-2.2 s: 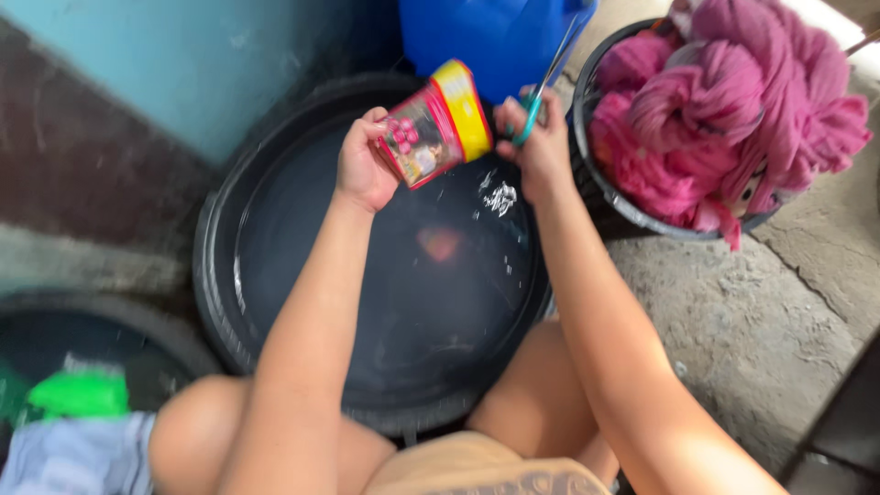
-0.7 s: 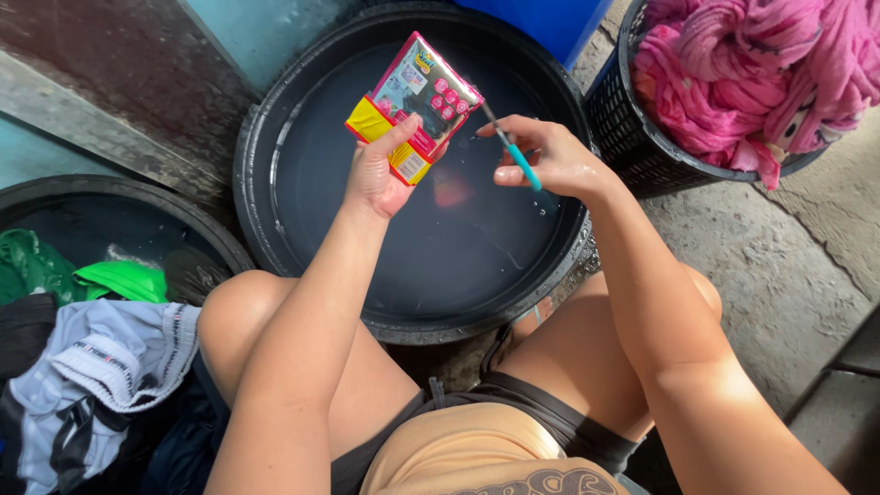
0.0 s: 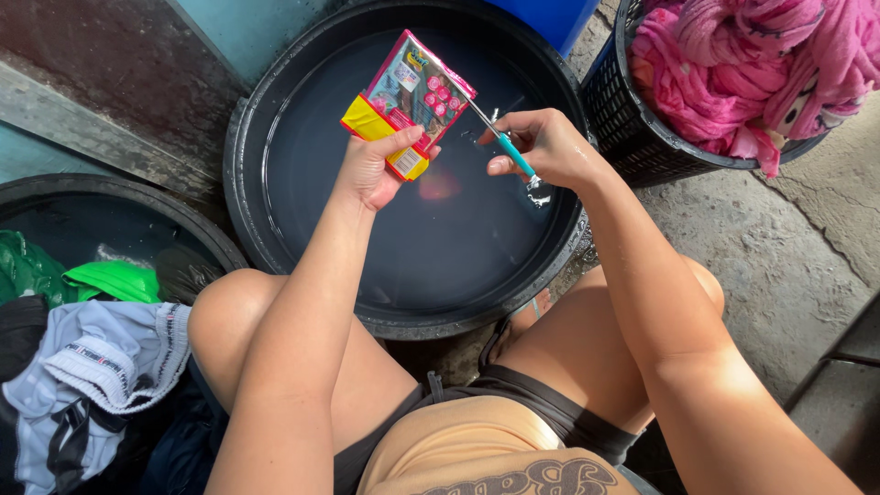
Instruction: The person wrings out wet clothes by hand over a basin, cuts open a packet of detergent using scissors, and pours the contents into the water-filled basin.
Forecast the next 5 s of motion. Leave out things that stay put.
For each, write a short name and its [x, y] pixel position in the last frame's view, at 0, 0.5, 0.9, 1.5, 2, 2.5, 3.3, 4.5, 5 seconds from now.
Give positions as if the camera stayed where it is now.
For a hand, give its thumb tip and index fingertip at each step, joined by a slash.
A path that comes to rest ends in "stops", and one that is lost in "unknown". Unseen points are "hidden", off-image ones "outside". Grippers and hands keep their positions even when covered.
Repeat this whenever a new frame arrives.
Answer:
pink and yellow detergent packet: [408, 104] [426, 119] [435, 134] [421, 130] [445, 150] [459, 159] [447, 154] [473, 43] [422, 179]
teal-handled scissors: [499, 136] [497, 130] [494, 126] [518, 133] [548, 127] [533, 115] [541, 99] hidden hidden
left hand: [418, 131]/[408, 101] [436, 151]/[429, 118] [441, 163]/[437, 129] [429, 151]/[421, 126] [445, 172]/[446, 141] [456, 177]/[460, 149] [447, 165]/[444, 141] [470, 60]/[471, 37] [400, 175]/[411, 176]
right hand: [486, 173]/[486, 145] [485, 171]/[498, 138] [483, 166]/[506, 116] [513, 174]/[518, 130] [556, 159]/[541, 144] [539, 152]/[528, 131] [548, 143]/[559, 97] outside [447, 168]/[440, 168]

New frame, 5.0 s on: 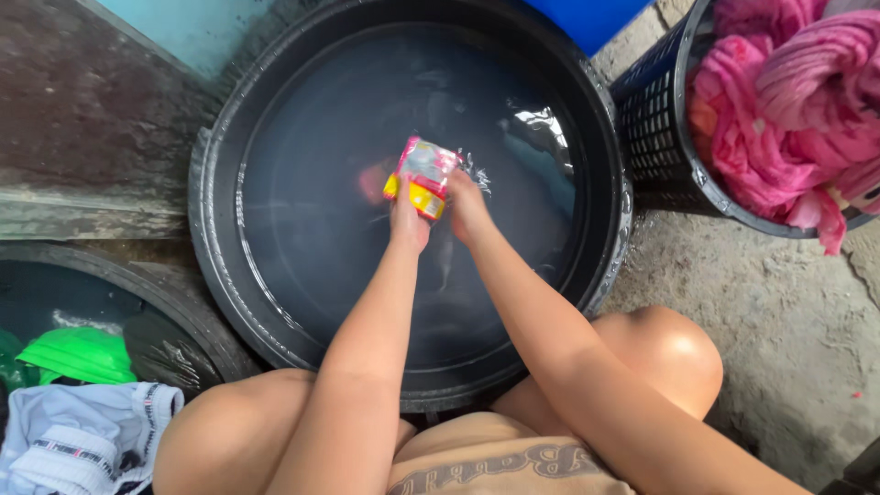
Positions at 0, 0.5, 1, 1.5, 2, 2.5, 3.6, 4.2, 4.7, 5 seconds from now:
pink and yellow detergent packet: [424, 176] [436, 220] [435, 193] [435, 182] [425, 182] [437, 181] [433, 215] [428, 232] [473, 193] [463, 179]
left hand: [398, 171]/[410, 168] [436, 201]/[440, 207] [419, 181]/[428, 179] [410, 192]/[424, 187] [427, 197]/[424, 188] [428, 197]/[428, 198] [423, 200]/[429, 209] [431, 231]/[438, 227] [455, 201]/[463, 209] [454, 190]/[452, 191]
right hand: [454, 168]/[446, 165] [437, 209]/[439, 212] [432, 184]/[444, 170] [428, 207]/[436, 187] [434, 183]/[438, 183] [452, 188]/[460, 161] [441, 207]/[434, 212] [428, 243]/[436, 225] [486, 178]/[487, 185] [462, 202]/[466, 189]

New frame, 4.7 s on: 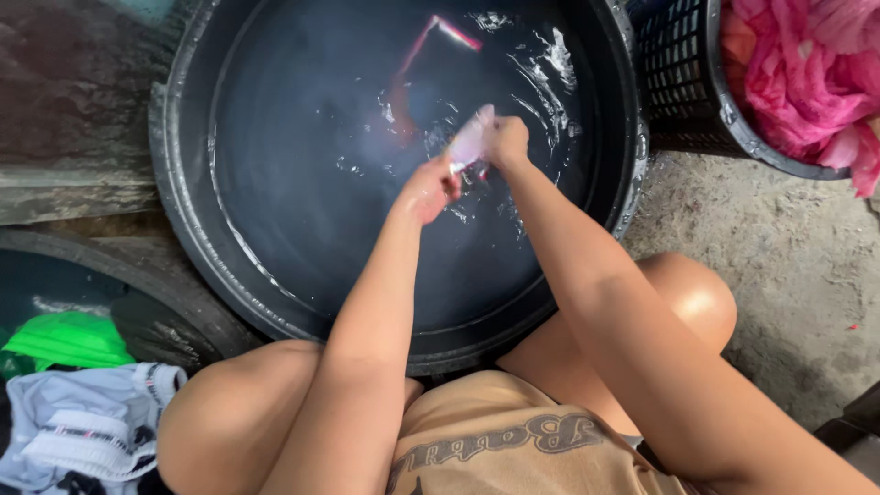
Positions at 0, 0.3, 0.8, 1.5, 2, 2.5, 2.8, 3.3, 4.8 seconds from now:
pink and yellow detergent packet: [469, 143] [458, 127] [438, 166] [414, 165] [418, 175] [412, 175] [400, 167] [396, 168] [358, 140]
left hand: [449, 153]/[459, 161] [448, 141]/[446, 142] [418, 141]/[425, 141] [412, 161]/[405, 158] [401, 164]/[410, 157] [374, 161]/[400, 151] [365, 158]/[389, 158] [358, 133]/[379, 139] [358, 145]/[362, 138]
right hand: [482, 126]/[485, 133] [457, 154]/[461, 138] [459, 157]/[458, 155] [427, 147]/[429, 147] [421, 151]/[418, 154] [412, 159]/[412, 154] [412, 133]/[401, 144] [403, 137]/[389, 148] [364, 134]/[366, 112]

